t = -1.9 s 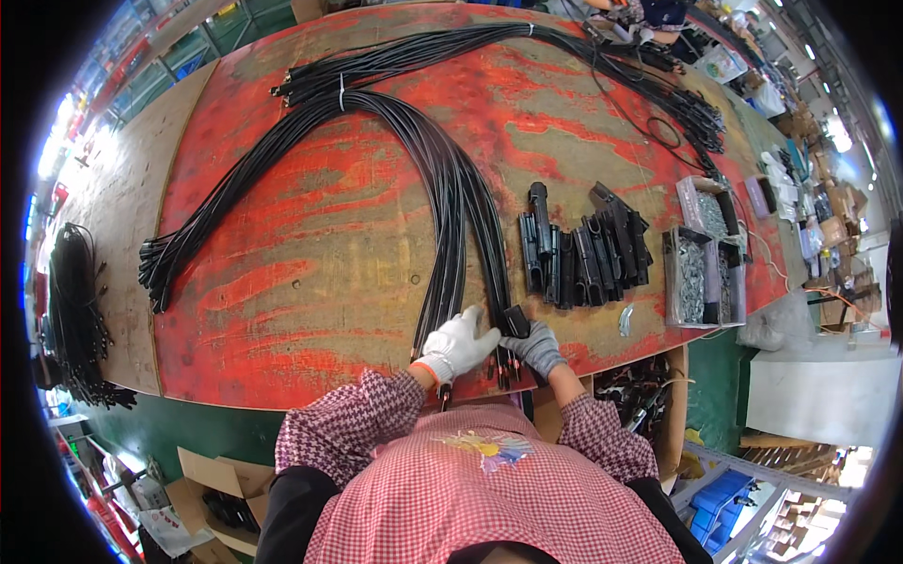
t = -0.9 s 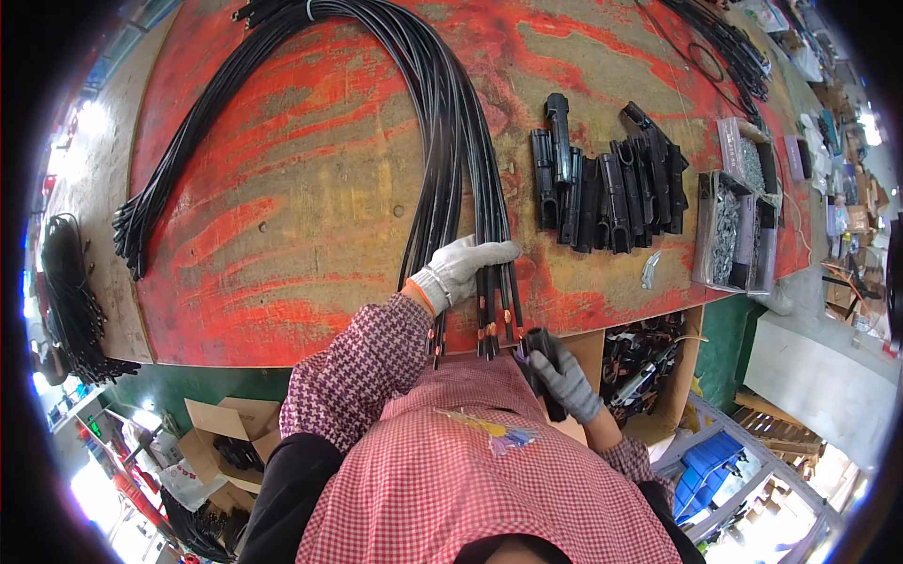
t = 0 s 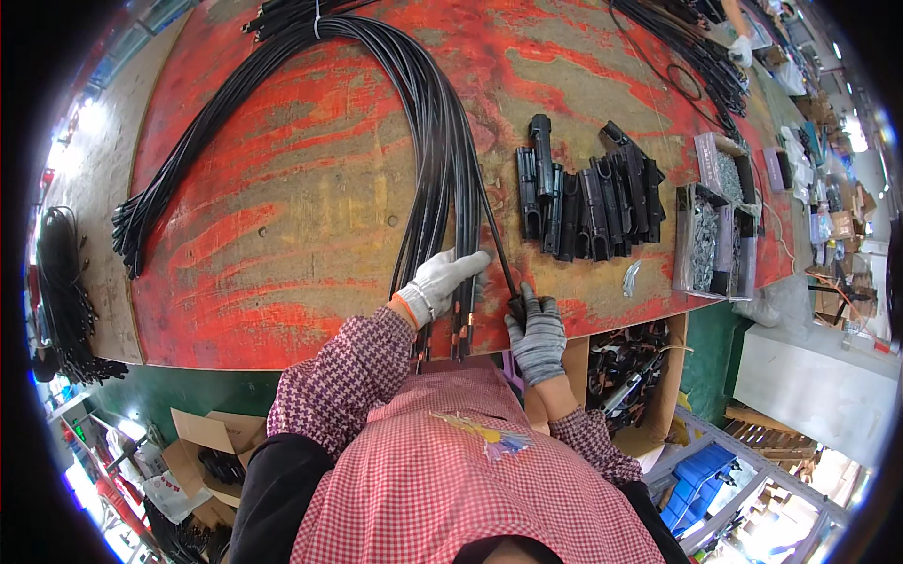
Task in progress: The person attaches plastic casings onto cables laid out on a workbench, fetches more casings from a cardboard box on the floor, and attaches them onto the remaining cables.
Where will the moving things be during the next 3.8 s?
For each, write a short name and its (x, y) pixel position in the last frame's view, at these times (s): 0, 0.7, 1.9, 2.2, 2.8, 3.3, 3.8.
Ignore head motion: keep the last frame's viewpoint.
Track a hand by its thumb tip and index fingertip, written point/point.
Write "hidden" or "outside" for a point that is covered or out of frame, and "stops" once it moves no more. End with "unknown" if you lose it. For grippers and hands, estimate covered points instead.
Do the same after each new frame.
tied bundle of black cables: (388, 45) (373, 30) (353, 31) (371, 39) (362, 39) (378, 38) (369, 37)
black plastic casing: (519, 317) (502, 198) stops
black plastic casing: (542, 155) (543, 152) (523, 374) (489, 394) (486, 379) (476, 254) (433, 199)
left hand: (484, 260)/(483, 266) (483, 270)/(488, 272) (493, 267)/(486, 278) (492, 273)/(491, 280) (474, 274)/(474, 285) (437, 281)/(447, 274) (451, 282)/(456, 289)
right hand: (508, 321)/(526, 286) (540, 203)/(538, 186) (536, 378)/(535, 360) (496, 393)/(495, 375) (501, 365)/(501, 353) (499, 275)/(489, 261) (520, 184)/(545, 159)

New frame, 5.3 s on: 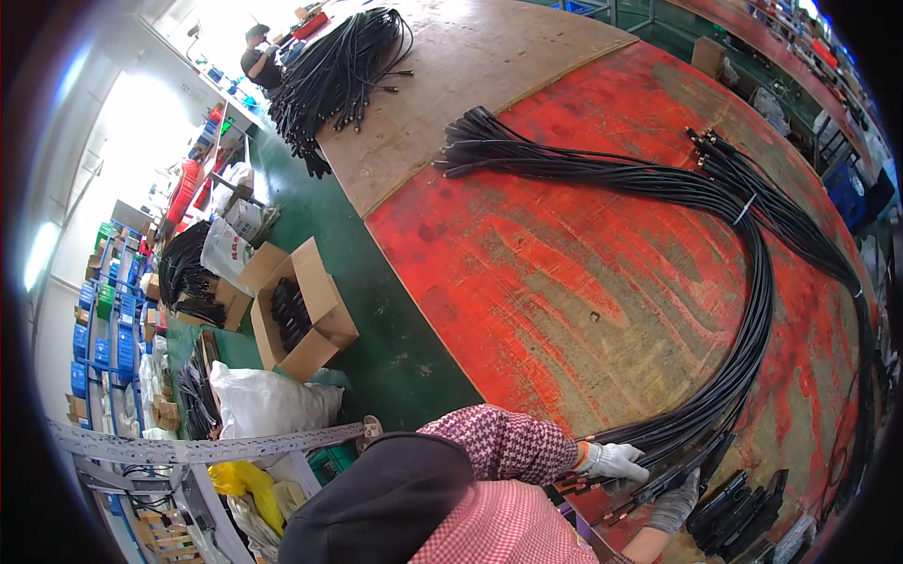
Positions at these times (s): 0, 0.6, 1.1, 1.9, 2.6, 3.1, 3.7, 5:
tied bundle of black cables: (751, 247) (758, 258) (770, 294) (772, 297) (760, 335) (768, 320) (772, 327) (770, 308)
black plastic casing: (666, 482) (679, 468) (723, 450) stops
black plastic casing: hidden hidden (720, 497) (680, 543) (560, 551) (579, 526) (661, 468) (706, 453)
black plastic casing: hidden hidden hidden (718, 510) (718, 510) (718, 510) (718, 510) (698, 512)
left hand: (648, 478)/(642, 480) (640, 475)/(627, 476) (666, 473)/(661, 474) (655, 488)/(643, 486) (655, 486)/(645, 491) (647, 478)/(639, 479) (650, 446)/(639, 458) (672, 492)/(669, 489)
right hand: (691, 474)/(687, 463) (664, 468)/(695, 461) (702, 506)/(718, 503) (663, 556)/(667, 539) (544, 554)/(558, 552) (568, 523)/(566, 517) (666, 466)/(657, 457) (673, 521)/(682, 534)

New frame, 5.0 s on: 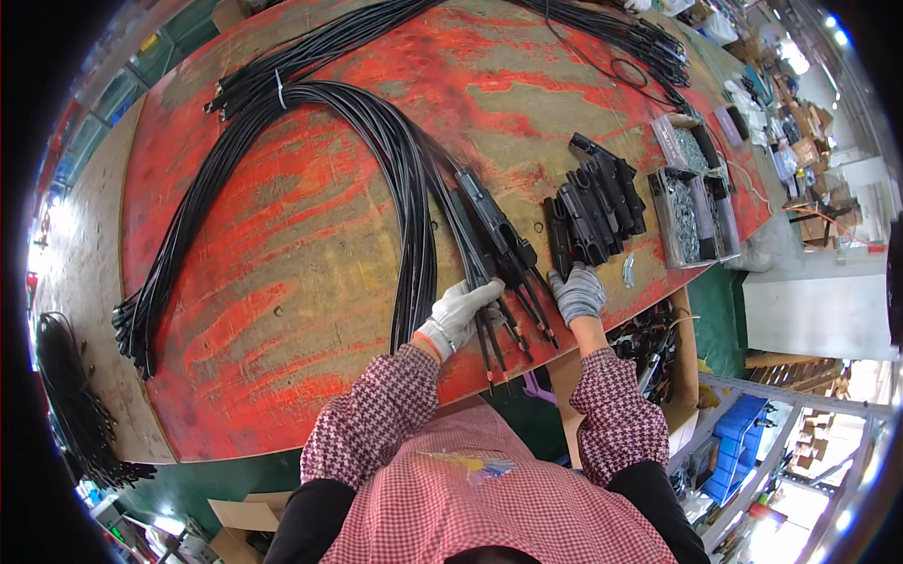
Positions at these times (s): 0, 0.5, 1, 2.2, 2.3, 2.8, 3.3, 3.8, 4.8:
black plastic casing: (560, 245) (566, 368) (501, 354) (474, 231) stops
black plastic casing: hidden (537, 232) (537, 232) (537, 232) (542, 228) (537, 342) (497, 419) (451, 270) (457, 236)
left hand: (498, 285)/(497, 285) (477, 319)/(483, 324) (475, 321)/(482, 326) (441, 329)/(447, 325) (438, 327)/(445, 323) (467, 321)/(472, 328) (467, 320)/(475, 327) (440, 322)/(452, 314) (458, 292)/(462, 274)
right hand: (554, 277)/(579, 268) (552, 347)/(554, 339) (482, 349)/(485, 340) (539, 196)/(541, 181) (548, 219)/(559, 199) (543, 358)/(547, 323) (501, 434)/(499, 407) (488, 277)/(484, 260) (622, 214)/(633, 213)

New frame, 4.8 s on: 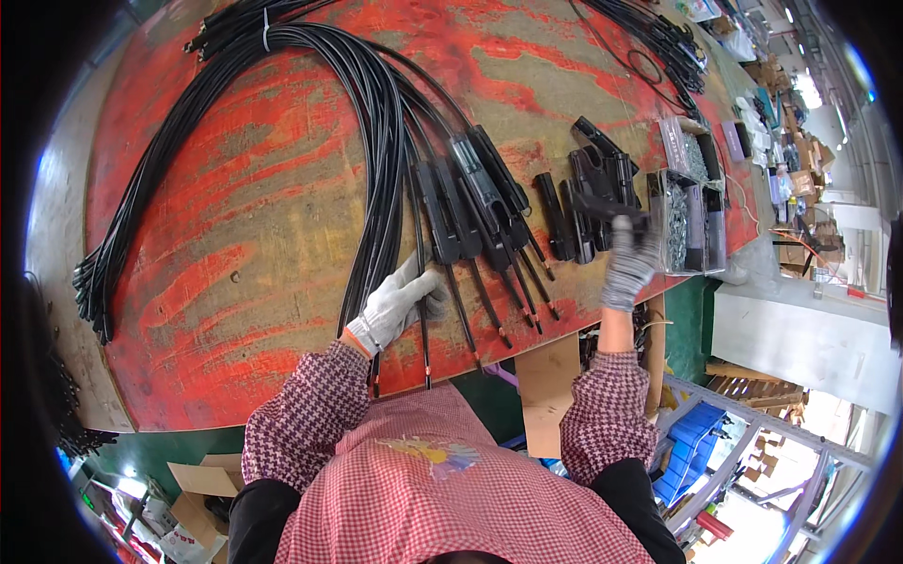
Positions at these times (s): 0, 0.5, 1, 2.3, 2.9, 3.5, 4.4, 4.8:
tied bundle of black cables: (339, 49) (338, 51) (344, 55) (321, 47) (296, 48) (322, 46) (328, 53) (326, 53)
black plastic casing: (553, 216) (559, 226) (523, 425) (440, 266) (455, 290) (437, 332) (433, 334) (441, 334)
left hand: (433, 276)/(439, 254) (438, 328)/(448, 324) (499, 345)/(491, 349) (368, 294)/(352, 262) (361, 305)/(356, 277) (401, 293)/(381, 295) (420, 353)/(413, 345) (395, 310)/(391, 304)
right hand: (622, 216)/(632, 216) (549, 238)/(569, 227) (516, 450)/(525, 438) (413, 271)/(429, 252) (428, 276)/(438, 263) (414, 312)/(415, 305) (402, 302)/(409, 308) (407, 308)/(414, 309)

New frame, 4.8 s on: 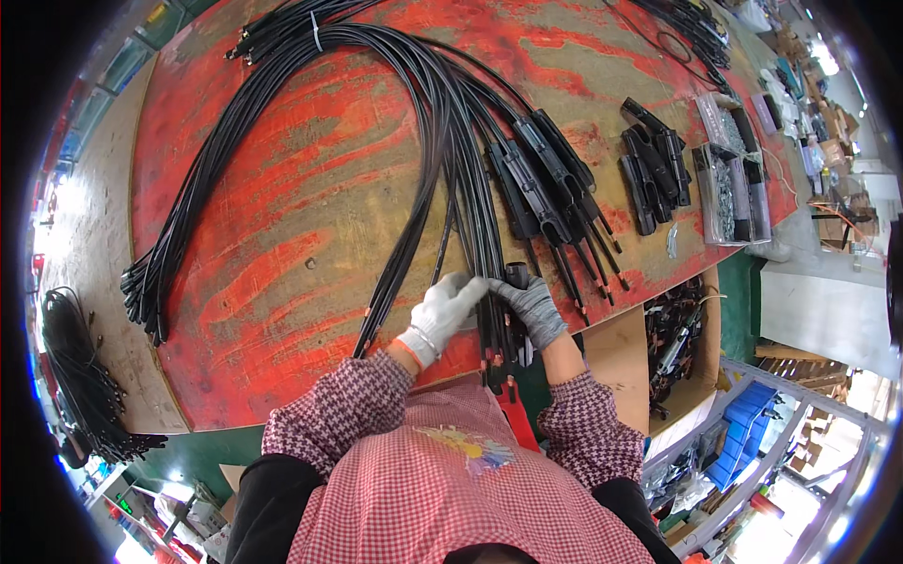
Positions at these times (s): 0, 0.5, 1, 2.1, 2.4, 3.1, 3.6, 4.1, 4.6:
black plastic casing: (519, 307) (552, 311) (542, 347) (502, 291) (517, 264) (511, 189) stops
left hand: (477, 284)/(469, 280) (475, 251)/(506, 259) (456, 249)/(490, 260) (436, 275)/(448, 277) stops
right hand: (487, 282)/(492, 284) (521, 303)/(532, 301) (509, 343)/(516, 307) (495, 306)/(524, 268) (518, 249)/(507, 240) (526, 143)/(535, 119) (644, 160)/(662, 143) (655, 185)/(659, 167) (606, 199)/(634, 174)

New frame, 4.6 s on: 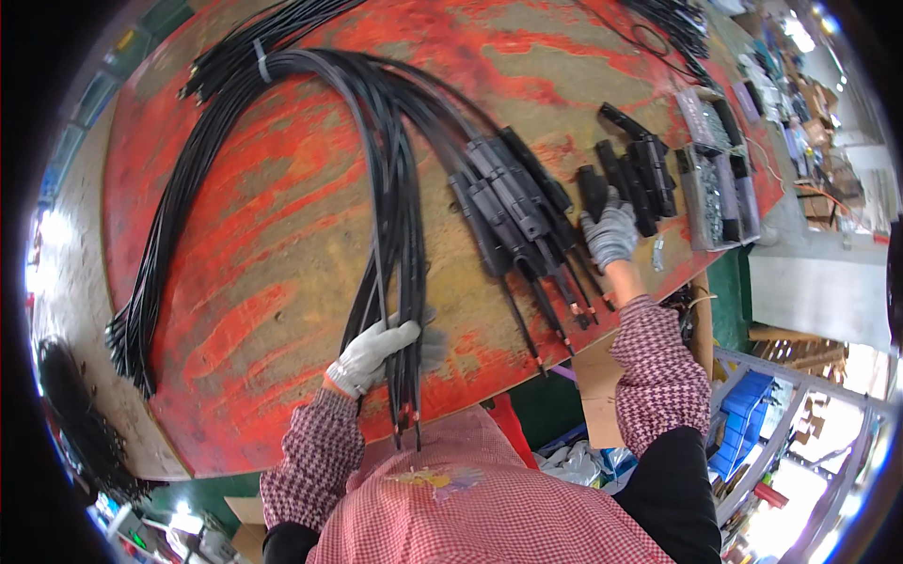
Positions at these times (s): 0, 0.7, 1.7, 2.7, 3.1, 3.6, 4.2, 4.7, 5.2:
tied bundle of black cables: (336, 70) (359, 102) (361, 104) (336, 83) (332, 93) (358, 105) (320, 87) (322, 76) (350, 70)
black plastic casing: (594, 197) (513, 445) (503, 468) (484, 348) (464, 239) stops
black plastic casing: hidden (536, 423) (516, 464) (484, 300) (513, 319) (480, 434) (440, 296) (448, 242) (445, 247)
left hand: (410, 327)/(426, 317) (463, 320)/(475, 316) (468, 320)/(473, 319) (421, 323)/(421, 317) (436, 332)/(446, 333) (442, 329)/(450, 331) (402, 342)/(414, 347) (403, 342)/(410, 353) (392, 336)/(413, 338)
right hand: (586, 217)/(615, 188) (511, 434)/(517, 427) (503, 488)/(507, 464) (460, 321)/(479, 307) (498, 316)/(506, 305) (479, 426)/(472, 421) (433, 350)/(432, 339) (457, 273)/(453, 273) (631, 193)/(639, 185)

